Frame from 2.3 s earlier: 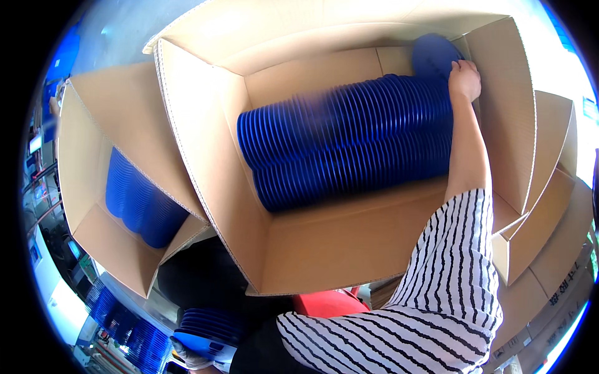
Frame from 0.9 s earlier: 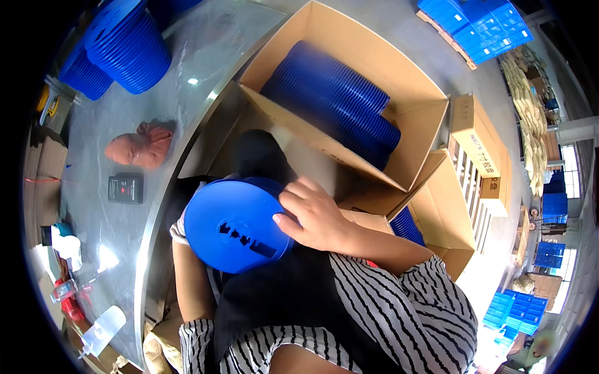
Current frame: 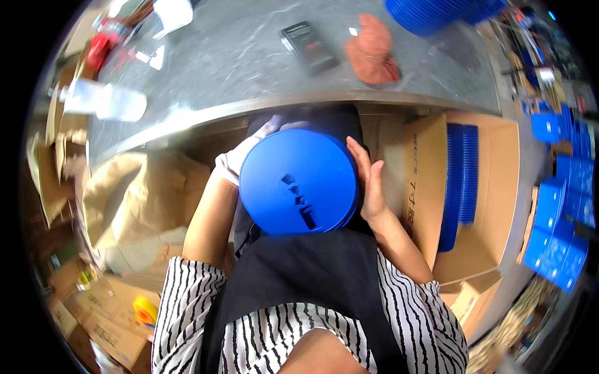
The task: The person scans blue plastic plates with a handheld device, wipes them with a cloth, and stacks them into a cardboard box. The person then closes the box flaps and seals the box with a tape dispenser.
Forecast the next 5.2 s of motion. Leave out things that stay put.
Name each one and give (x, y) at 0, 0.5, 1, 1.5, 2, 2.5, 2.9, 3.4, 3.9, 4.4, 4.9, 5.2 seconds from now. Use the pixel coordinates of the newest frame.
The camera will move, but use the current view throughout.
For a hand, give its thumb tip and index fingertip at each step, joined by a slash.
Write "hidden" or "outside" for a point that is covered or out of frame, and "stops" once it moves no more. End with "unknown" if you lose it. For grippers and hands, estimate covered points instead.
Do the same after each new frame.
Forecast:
black handheld meter: (309, 49) (309, 49) (299, 45) (289, 175) (292, 178) (303, 174) (291, 98) (295, 187) (293, 189) (333, 151) (291, 191) (286, 186)
stack of blue plastic plates: (299, 182) (276, 184) (284, 186) (280, 190) (282, 193) (281, 194) stops
blue plastic plate: (298, 182) (271, 185) (280, 189) (271, 198) (274, 201) (273, 203) (224, 161) (196, 70) (190, 85) stops
blue plastic plate: hidden hidden hidden hidden hidden hidden (273, 208) (273, 208) (273, 208) (250, 206) (175, 81) (169, 100)
left hand: (278, 117)/(310, 129) (212, 138)/(249, 130) (210, 164)/(235, 145) (231, 207)/(223, 182) (240, 210)/(231, 182) (238, 213)/(229, 183) (169, 179)/(167, 147) (167, 95)/(161, 91) (228, 199)/(226, 184) (210, 197)/(212, 196) (161, 105)/(161, 108) (204, 172)/(205, 162)
right hand: (383, 160)/(345, 138) (335, 142)/(306, 132) (299, 71)/(306, 44) (320, 207)/(308, 174) (320, 208)/(300, 183) (327, 210)/(319, 169) (335, 162)/(320, 99) (317, 215)/(303, 195) (314, 215)/(301, 195) (351, 197)/(351, 148) (319, 215)/(312, 190) (313, 210)/(294, 191)

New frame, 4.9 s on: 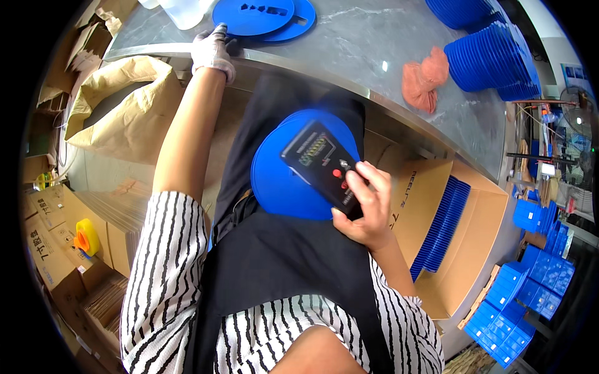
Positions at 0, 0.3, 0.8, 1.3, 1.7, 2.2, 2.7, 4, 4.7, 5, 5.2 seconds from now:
black handheld meter: (324, 166) (315, 161) (313, 159) (349, 154) (315, 165) (313, 164) (399, 142) (315, 166) (324, 163) (314, 160) (314, 159)
blue plastic plate: (304, 168) (304, 168) (300, 167) (251, 0) (260, 13) (260, 13) hidden hidden hidden hidden hidden
blue plastic plate: hidden hidden hidden (301, 171) (301, 171) (299, 170) (265, 31) (252, 5) hidden hidden hidden
blue plastic plate: hidden hidden hidden hidden hidden hidden (300, 173) (297, 171) (253, 1) (250, 1) (248, 0)
left hand: (223, 25)/(218, 29) (239, 106)/(241, 99) (266, 148)/(264, 148) (213, 10)/(213, 18) (225, 21)/(207, 24) (260, 155)/(257, 153) (209, 40)/(213, 39) (263, 146)/(259, 141) (216, 15)/(210, 23) (252, 131)/(251, 122) (263, 154)/(259, 151)
right hand: (339, 203)/(352, 173) (331, 197)/(326, 168) (334, 197)/(333, 165) (353, 200)/(381, 160) (335, 198)/(325, 171) (334, 197)/(323, 171) (389, 187)/(410, 148) (332, 199)/(329, 171) (334, 198)/(344, 166) (328, 194)/(322, 166) (328, 193)/(322, 165)

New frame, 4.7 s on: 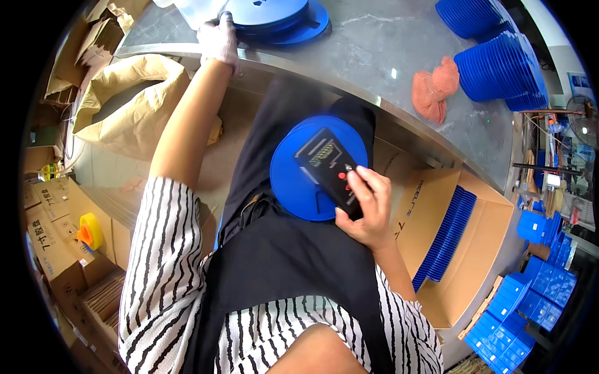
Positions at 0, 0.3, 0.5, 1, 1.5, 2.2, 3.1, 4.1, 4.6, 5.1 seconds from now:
black handheld meter: (332, 170) (322, 167) (323, 166) (349, 159) (377, 155) (324, 166) (406, 146) (327, 157) (331, 156) (372, 144)
blue plastic plate: (318, 169) (318, 169) (318, 169) (309, 157) outside hidden hidden hidden hidden hidden
blue plastic plate: hidden hidden hidden hidden (318, 167) (319, 165) (268, 10) hidden hidden hidden
blue plastic plate: hidden hidden hidden hidden hidden hidden (324, 160) (324, 160) (321, 160) outside
left hand: (227, 19)/(220, 27) (261, 136)/(260, 126) (271, 159)/(268, 156) (267, 135)/(265, 130) (229, 13)/(216, 27) (278, 159)/(275, 150) (221, 32)/(218, 35) (279, 154)/(277, 145) (280, 151)/(278, 150) (221, 15)/(218, 22)
right hand: (341, 205)/(352, 174) (336, 201)/(330, 172) (336, 199)/(330, 172) (355, 203)/(374, 166) (381, 194)/(397, 157) (332, 198)/(330, 171) (399, 180)/(416, 151) (331, 191)/(332, 164) (339, 189)/(349, 157) (379, 179)/(385, 148)

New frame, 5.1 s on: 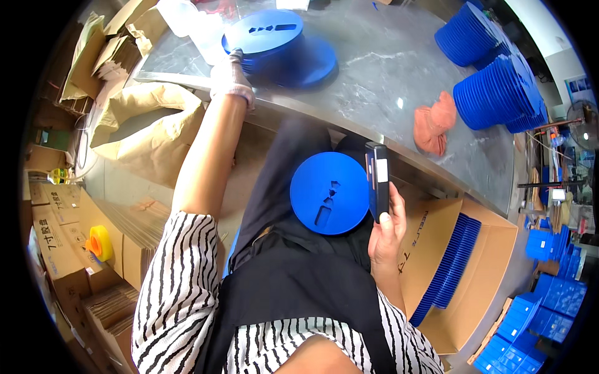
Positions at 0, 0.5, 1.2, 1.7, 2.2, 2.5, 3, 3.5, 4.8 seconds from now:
black handheld meter: (377, 181) (351, 190) (338, 187) (400, 174) (380, 185) (341, 186) (341, 186) (418, 172) (347, 186)
blue plastic plate: (330, 193) (330, 193) (335, 193) (288, 44) (268, 35) (268, 35) (268, 35) (268, 35) hidden
blue plastic plate: hidden hidden hidden (338, 194) (338, 194) (338, 194) (338, 195) (307, 96) hidden
left hand: (241, 52)/(237, 57) (290, 173)/(288, 163) (297, 183)/(296, 178) (246, 63)/(242, 62) (267, 100)/(256, 90) (299, 183)/(300, 172) (301, 177)/(300, 171) (243, 92)/(249, 87) (312, 168)/(315, 157)
right hand: (384, 214)/(390, 185) (355, 221)/(367, 194) (344, 214)/(347, 188) (403, 205)/(411, 178) (376, 217)/(394, 190) (343, 214)/(347, 190) (345, 212)/(347, 189) (420, 201)/(421, 178) (350, 212)/(354, 189)

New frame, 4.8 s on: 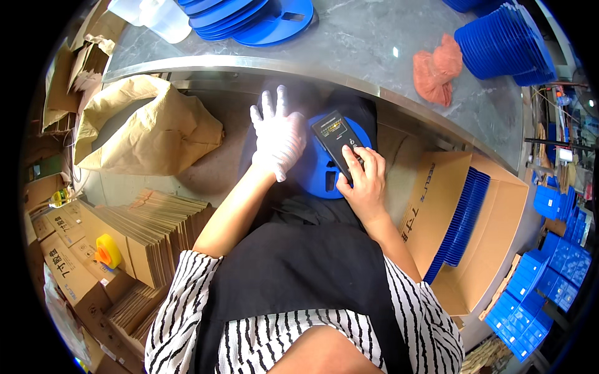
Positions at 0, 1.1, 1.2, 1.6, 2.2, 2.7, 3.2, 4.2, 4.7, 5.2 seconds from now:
black handheld meter: (340, 145) (404, 143) (404, 148) (344, 146) (360, 142) (373, 55) stops
stack of blue plastic plates: (329, 157) (329, 157) (329, 157) (329, 157) (334, 160) (335, 163) (330, 159) (240, 8) (251, 9) (275, 7)
blue plastic plate: (329, 157) outside outside hidden hidden hidden hidden hidden hidden hidden
left hand: (298, 130)/(299, 118) (182, 31)/(184, 30) (196, 47)/(190, 41) (297, 144)/(298, 121) (303, 127)/(308, 117) (297, 141)/(301, 130) (284, 142)/(290, 135) (220, 22)/(189, 33) (214, 18)/(193, 28) (236, 14)/(222, 10)
right hand: (346, 174)/(347, 149) (406, 173)/(411, 147) (402, 178)/(413, 152) (348, 176)/(350, 149) (370, 171)/(381, 143) (367, 83)/(380, 61) (377, 151)/(372, 133) outside outside outside

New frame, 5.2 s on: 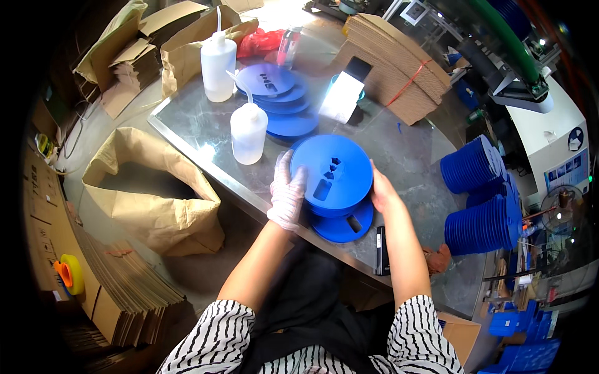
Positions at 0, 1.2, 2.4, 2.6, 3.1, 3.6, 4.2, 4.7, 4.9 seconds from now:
stack of blue plastic plates: (331, 176) (342, 218) (436, 367) outside outside outside outside hidden hidden
left hand: (302, 169)/(289, 151) (314, 201)/(311, 185) (437, 328)/(437, 330) (450, 370)/(443, 372) outside outside (431, 369)/(421, 371) (327, 235)/(332, 222) (273, 186)/(284, 176)
right hand: (369, 159)/(356, 163) (374, 214)/(368, 204) outside/(438, 373) outside outside outside outside (428, 330)/(424, 315) (404, 301)/(399, 283)

